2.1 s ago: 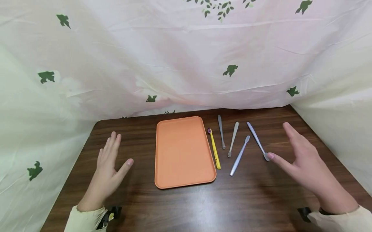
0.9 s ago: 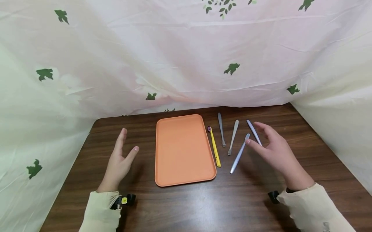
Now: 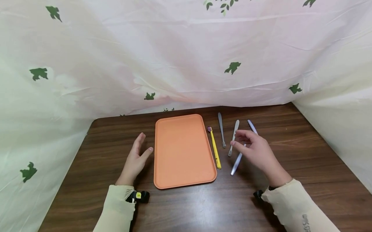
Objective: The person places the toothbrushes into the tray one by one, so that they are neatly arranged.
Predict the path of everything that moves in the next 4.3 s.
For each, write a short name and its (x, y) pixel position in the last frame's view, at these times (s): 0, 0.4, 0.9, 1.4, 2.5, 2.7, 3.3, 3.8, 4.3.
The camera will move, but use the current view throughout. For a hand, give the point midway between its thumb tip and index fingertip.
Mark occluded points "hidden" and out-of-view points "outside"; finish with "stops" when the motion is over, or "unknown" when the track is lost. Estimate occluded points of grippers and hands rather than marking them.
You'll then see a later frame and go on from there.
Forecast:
left hand: (149, 141) (153, 142) (157, 146) stops
right hand: (238, 138) (233, 139) (227, 143) (222, 147) (217, 152) (216, 155) (218, 156) (218, 155) (217, 153)

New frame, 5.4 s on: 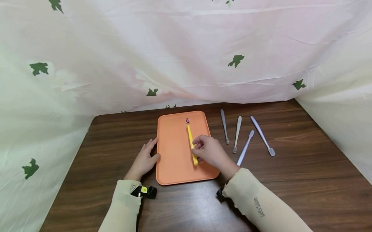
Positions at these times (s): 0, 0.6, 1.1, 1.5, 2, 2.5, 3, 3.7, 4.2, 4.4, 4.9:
yellow toothbrush: (192, 142) (178, 141) (168, 145) (164, 146) (163, 148) stops
right hand: (194, 150) (180, 149) (170, 152) (166, 153) (164, 155) (163, 155) (164, 156) (174, 154) (181, 155) (183, 155) (190, 151)

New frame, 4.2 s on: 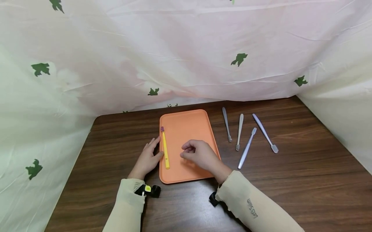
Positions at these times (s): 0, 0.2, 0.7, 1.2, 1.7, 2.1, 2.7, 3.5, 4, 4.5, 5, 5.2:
right hand: (184, 153) (186, 153) (193, 149) (202, 144) (211, 140) (214, 138) (219, 138) (227, 136) (232, 135) (235, 135) (237, 134) (239, 134)

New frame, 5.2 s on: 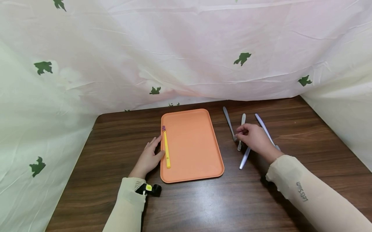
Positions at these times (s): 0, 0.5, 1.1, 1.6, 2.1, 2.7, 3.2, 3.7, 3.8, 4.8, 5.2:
lavender toothbrush: (268, 133) (268, 133) (268, 133) (268, 133) (268, 133) (268, 133) (266, 134) (265, 134) (265, 134) (262, 133) (255, 132)
right hand: (241, 134) (245, 134) (250, 134) (254, 131) (258, 129) (264, 128) (269, 127) (269, 129) (269, 129) (265, 127) (260, 128)

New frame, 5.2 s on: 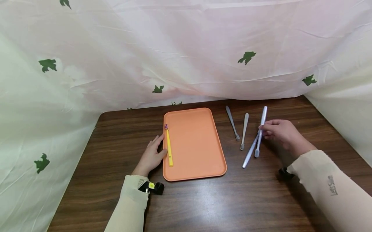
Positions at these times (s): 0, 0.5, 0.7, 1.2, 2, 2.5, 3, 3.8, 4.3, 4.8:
lavender toothbrush: (261, 131) (258, 131) (258, 132) (255, 129) (242, 130) (231, 134) (224, 133) (219, 128) (213, 132) (200, 135)
light blue toothbrush: (253, 147) (248, 145) stops
right hand: (263, 128) (263, 127) (264, 128) (261, 130) (248, 130) (240, 131) (236, 132) (232, 133) (222, 134) (211, 138)

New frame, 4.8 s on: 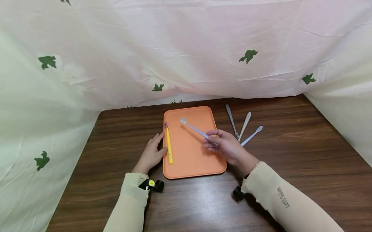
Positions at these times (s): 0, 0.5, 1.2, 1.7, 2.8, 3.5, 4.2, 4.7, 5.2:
lavender toothbrush: (201, 133) (192, 135) (179, 139) (176, 141) stops
right hand: (211, 136) (201, 139) (185, 147) (181, 153) (183, 158) (196, 153) (216, 139) (229, 132) (238, 132)

